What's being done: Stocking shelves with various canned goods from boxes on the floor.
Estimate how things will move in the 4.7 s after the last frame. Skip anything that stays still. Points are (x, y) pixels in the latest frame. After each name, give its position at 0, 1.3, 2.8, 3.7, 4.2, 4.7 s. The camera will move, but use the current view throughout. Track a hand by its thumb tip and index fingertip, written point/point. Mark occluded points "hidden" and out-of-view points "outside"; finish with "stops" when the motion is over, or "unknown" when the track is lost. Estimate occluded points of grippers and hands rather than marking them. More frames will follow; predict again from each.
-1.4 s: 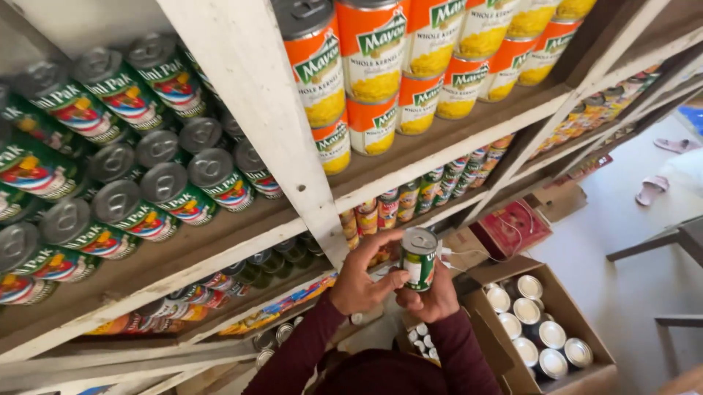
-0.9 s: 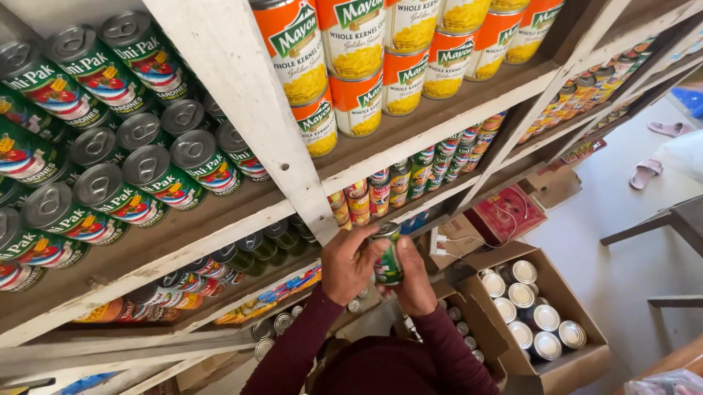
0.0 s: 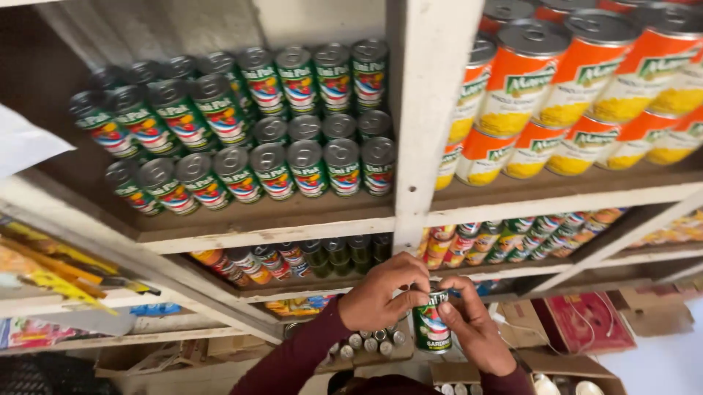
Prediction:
green Uni-Pak sardine can: (432, 321) (258, 102) (269, 101) stops
left hand: (425, 299)/(420, 293) (221, 91)/(224, 78) (236, 86)/(232, 80) (242, 224)/(234, 216) (252, 232)/(244, 224) (252, 243)/(244, 232)
right hand: (442, 304)/(441, 285) (256, 92)/(254, 85) (290, 97)/(287, 67) (304, 155)/(304, 131) (259, 130)/(276, 77) (245, 118)/(268, 56)

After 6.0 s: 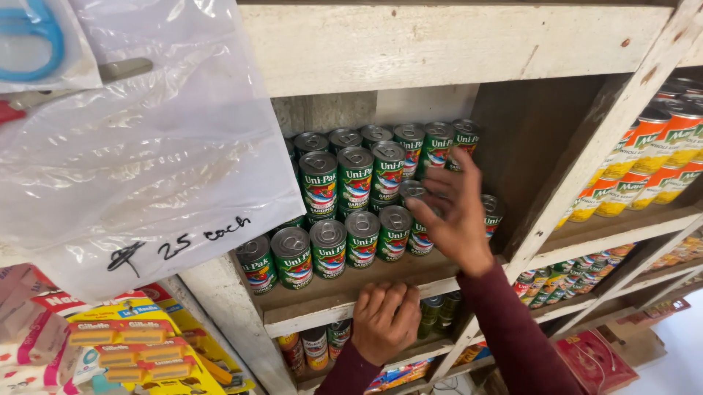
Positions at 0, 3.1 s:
right hand: (414, 206)/(455, 155) outside

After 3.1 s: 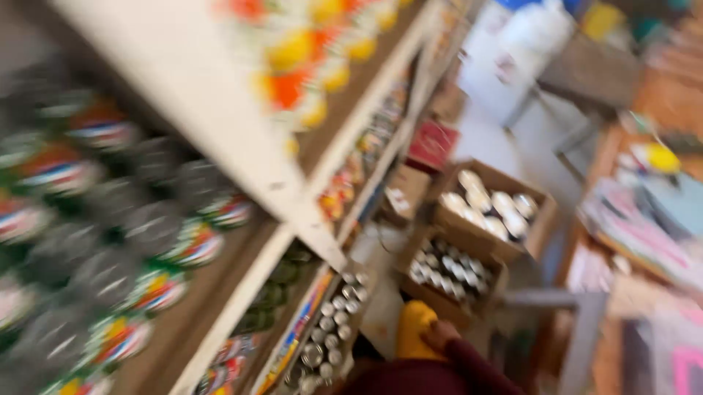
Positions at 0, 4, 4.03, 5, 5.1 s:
green Uni-Pak sardine can: hidden (387, 321) (374, 316) (204, 388) (214, 366)

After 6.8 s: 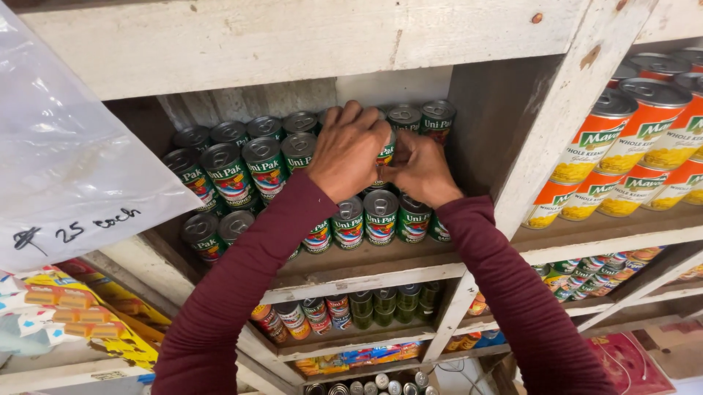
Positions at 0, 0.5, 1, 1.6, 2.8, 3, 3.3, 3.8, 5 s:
left hand: (378, 160)/(378, 142) (373, 159)/(378, 142) (370, 152)/(376, 145) (377, 164)/(378, 143) (340, 160)/(343, 146) (338, 162)/(344, 143) (336, 162)/(343, 144) (338, 156)/(342, 144) unknown
right hand: (379, 171)/(390, 155) (377, 172)/(385, 154) (376, 174)/(384, 157) (377, 174)/(385, 155) (372, 177)/(378, 155) (372, 177)/(377, 154) (370, 177)/(376, 152) (371, 175)/(376, 152) (514, 348)/(522, 315)

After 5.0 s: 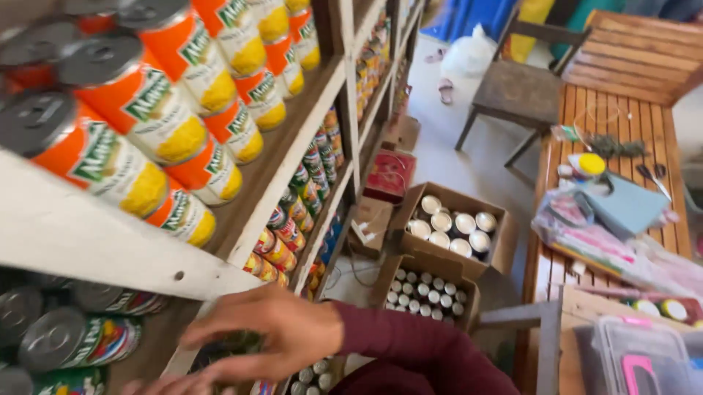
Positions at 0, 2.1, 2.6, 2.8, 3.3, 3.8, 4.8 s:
green Uni-Pak sardine can: hidden (411, 275) (397, 287) (386, 296) (331, 310) (299, 335) outside

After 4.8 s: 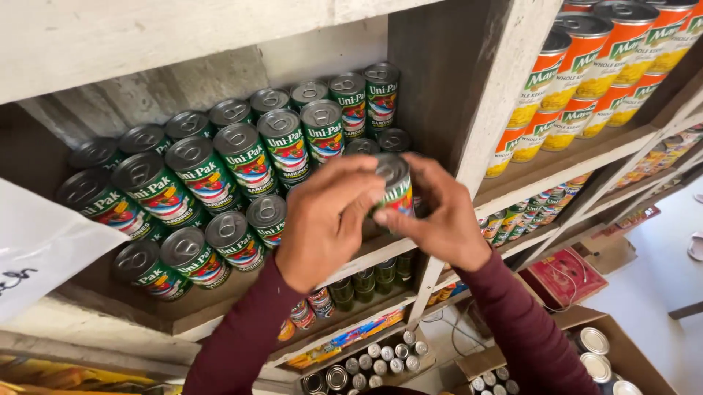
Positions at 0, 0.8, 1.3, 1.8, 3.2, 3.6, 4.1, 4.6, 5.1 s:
green Uni-Pak sardine can: (393, 192) (409, 232) (419, 294) (406, 324) (414, 330) (414, 331) (407, 324) (398, 349) (398, 349)
left hand: (378, 191)/(378, 182) (419, 263)/(413, 189) (430, 313)/(420, 284) (397, 324)/(398, 308) (401, 342)/(408, 309) (401, 342)/(407, 309) (401, 337)/(399, 303) (406, 358)/(401, 311) (401, 359)/(397, 309)
right hand: (379, 218)/(393, 160) (425, 215)/(408, 203) (448, 270)/(422, 266) (427, 297)/(404, 300) (426, 299)/(406, 305) (426, 300)/(406, 306) (418, 309)/(412, 305) (385, 365)/(401, 325) (413, 330)/(408, 328)

